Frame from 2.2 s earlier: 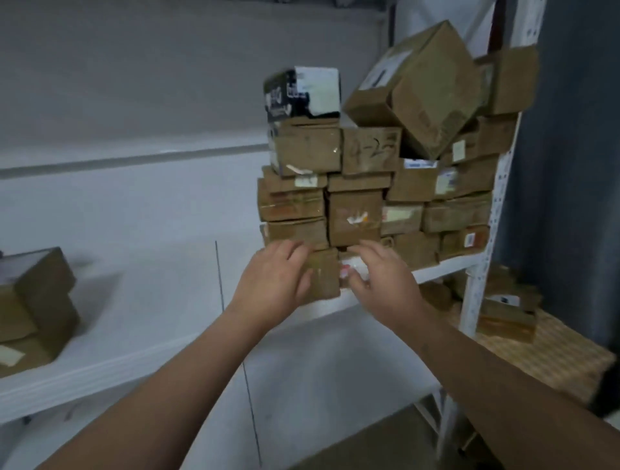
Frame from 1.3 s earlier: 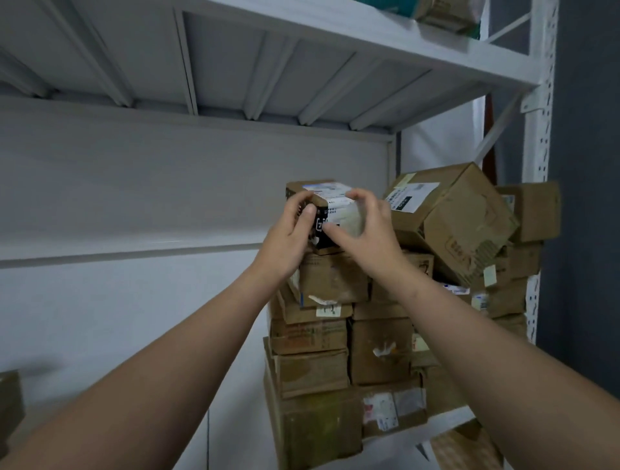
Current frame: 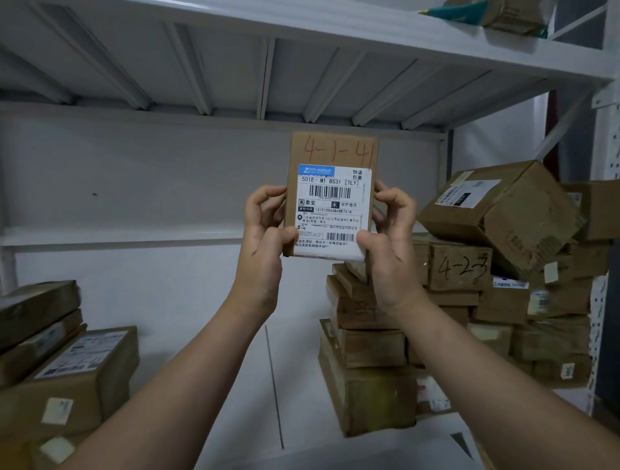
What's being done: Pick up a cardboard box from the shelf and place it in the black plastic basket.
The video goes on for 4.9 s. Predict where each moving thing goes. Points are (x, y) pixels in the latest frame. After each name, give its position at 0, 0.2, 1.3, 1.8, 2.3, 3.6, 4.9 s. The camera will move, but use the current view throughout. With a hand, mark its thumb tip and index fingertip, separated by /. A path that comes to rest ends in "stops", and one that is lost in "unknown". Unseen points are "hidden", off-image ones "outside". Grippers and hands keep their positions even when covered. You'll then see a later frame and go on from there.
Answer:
small box with black printed sides: (331, 197) (301, 210) (139, 330) (92, 333) (90, 330) hidden hidden
cardboard box marked 4-2-65: (358, 269) (358, 269) (358, 269) (358, 269) (358, 269) (400, 263) (403, 234)
left hand: (290, 232)/(287, 192) (252, 212)/(268, 187) (82, 380)/(89, 343) outside (2, 353)/(14, 320) (387, 275)/(375, 229) (370, 277)/(361, 251)
right hand: (357, 232)/(370, 197) (331, 226)/(342, 199) (123, 382)/(145, 314) (72, 349)/(101, 305) (63, 364)/(102, 302) (418, 275)/(429, 244) (423, 260)/(446, 241)

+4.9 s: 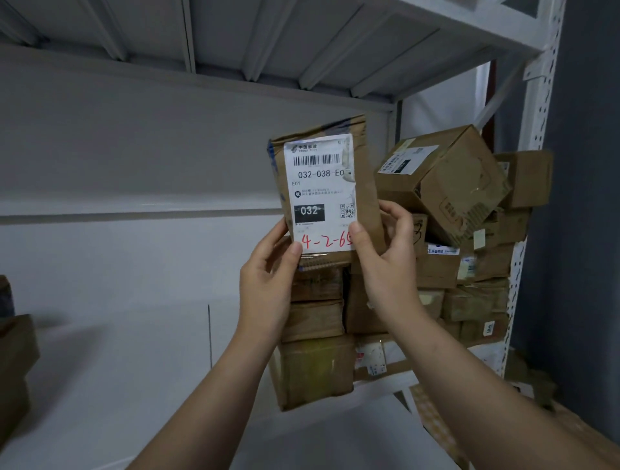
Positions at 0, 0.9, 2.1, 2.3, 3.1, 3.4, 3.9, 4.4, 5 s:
cardboard box marked 4-2-65: (325, 192) (152, 301) (99, 392) (90, 391) (46, 408) stops
flat Happy New Year box: (324, 249) (324, 249) (324, 249) (324, 249) (324, 249) (316, 251) (297, 245) (226, 269) (198, 298)
left hand: (297, 245)/(287, 215) (67, 368)/(55, 343) outside (2, 449)/(21, 419) (297, 290)/(286, 253) (312, 267)/(311, 240) (276, 301)/(276, 280) (153, 297)/(115, 268) (92, 302)/(81, 269)
right hand: (352, 224)/(375, 202) (123, 345)/(159, 294) (41, 439)/(75, 386) (82, 416)/(105, 373) (330, 299)/(333, 278) (341, 276)/(347, 260) (322, 258)/(314, 258) (263, 284)/(288, 264) (243, 318)/(253, 289)

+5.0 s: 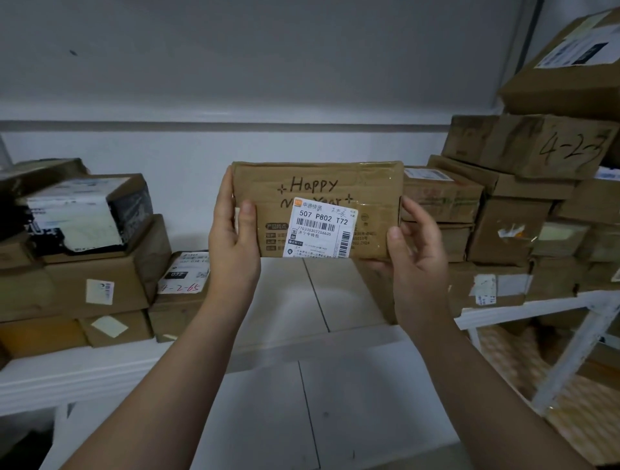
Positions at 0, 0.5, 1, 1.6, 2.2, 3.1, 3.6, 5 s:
flat Happy New Year box: (317, 210) (298, 239) (279, 245) (205, 264) (197, 263) (192, 278) stops
cardboard box with red stripe: (441, 194) (441, 194) (441, 194) (441, 194) (441, 194) (420, 194) (414, 170) (311, 274)
left hand: (246, 200)/(229, 166) (263, 274)/(248, 233) (231, 291)/(234, 250) (209, 301)/(220, 268) (223, 280)/(217, 270) (423, 211)/(424, 172) (442, 218)/(445, 184) (233, 280)/(232, 253)
right hand: (392, 230)/(404, 201) (373, 202)/(354, 210) (332, 222)/(319, 217) (243, 271)/(236, 270) (251, 266)/(244, 258) (467, 213)/(477, 192) (465, 212)/(485, 186) (364, 288)/(359, 268)

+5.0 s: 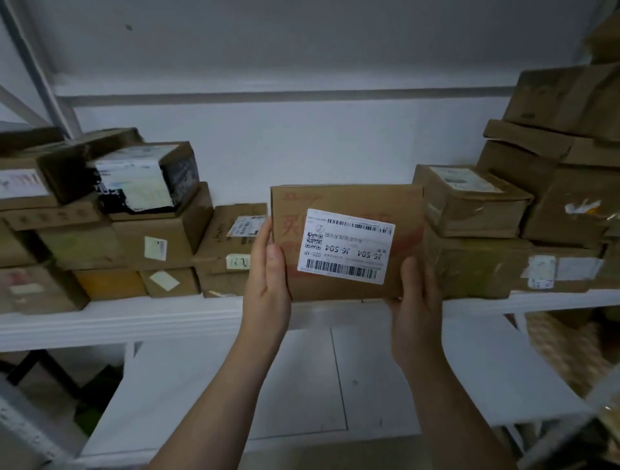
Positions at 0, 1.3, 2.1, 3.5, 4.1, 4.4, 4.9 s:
cardboard box with red stripe: (347, 242) (265, 224) (268, 202) (242, 229) stops
taped cardboard box marked 4-1-6: (471, 200) (471, 200) (471, 200) (471, 200) (471, 196) (462, 177) (435, 179)
left hand: (271, 240)/(270, 216) (183, 244)/(188, 215) (237, 266)/(191, 228) (427, 226)/(417, 206) (450, 180)/(445, 193) (430, 186)/(430, 171) (411, 221)/(398, 185)
right hand: (402, 256)/(398, 236) (315, 258)/(346, 234) (285, 213)/(317, 193) (486, 220)/(477, 212) (531, 202)/(531, 189) (508, 193)/(520, 187) (481, 219)/(501, 182)

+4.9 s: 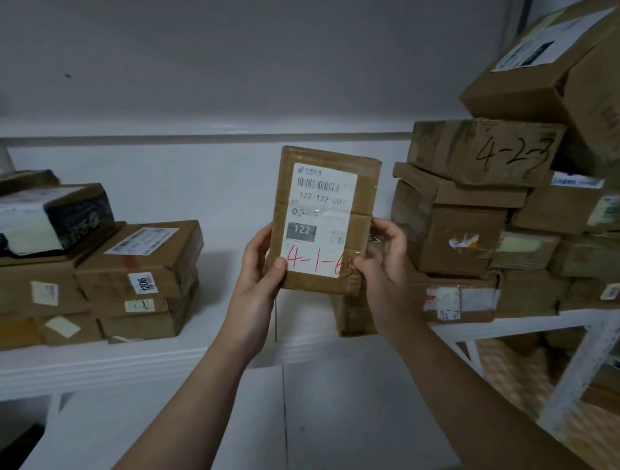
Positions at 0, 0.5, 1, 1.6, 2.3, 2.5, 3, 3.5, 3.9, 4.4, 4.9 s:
taped cardboard box marked 4-1-6: (324, 220) (264, 208) (117, 196) (125, 224) stops
long cardboard box with yellow tape: (353, 314) (353, 314) (353, 314) (353, 314) (353, 314) (353, 314) (369, 278) (359, 273) (352, 275) (303, 280) (296, 285)
left hand: (287, 261)/(278, 227) (256, 274)/(215, 212) (78, 250)/(69, 210) (69, 247)/(73, 219) (240, 291)/(247, 261) (330, 307)/(326, 267) (348, 290)/(340, 269) (359, 265)/(328, 247) (364, 275)/(338, 261) (306, 289)/(268, 266) (247, 284)/(246, 271)
right hand: (356, 258)/(368, 223) (293, 241)/(307, 194) (106, 246)/(114, 180) (124, 244)/(153, 203) (320, 287)/(319, 275) (383, 307)/(392, 286) (393, 295)/(414, 265) (412, 248)/(431, 252) (394, 261)/(411, 255) (335, 270)/(328, 272) (349, 261)/(369, 252)

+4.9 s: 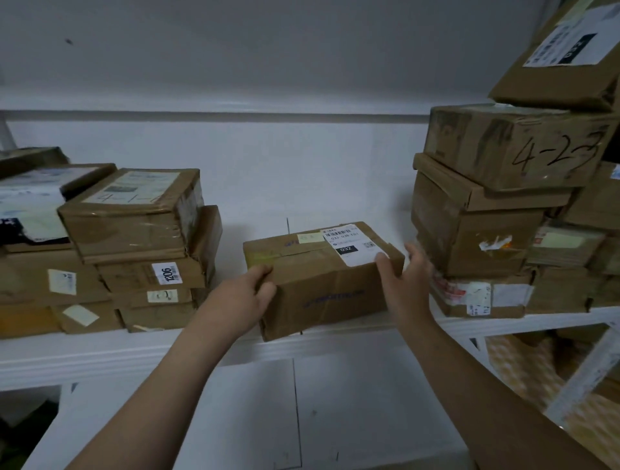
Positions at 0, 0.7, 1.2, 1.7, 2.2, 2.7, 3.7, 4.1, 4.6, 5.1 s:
long cardboard box with yellow tape: (323, 276) (331, 300) (329, 321) (333, 331) outside outside hidden hidden hidden hidden
left hand: (275, 276)/(271, 261) (275, 304)/(247, 284) (277, 332)/(248, 310) (283, 341)/(256, 315) outside/(370, 400) outside unknown
right hand: (380, 253)/(400, 243) (397, 308)/(417, 289) (403, 334)/(419, 298) (410, 349)/(412, 315) outside unknown

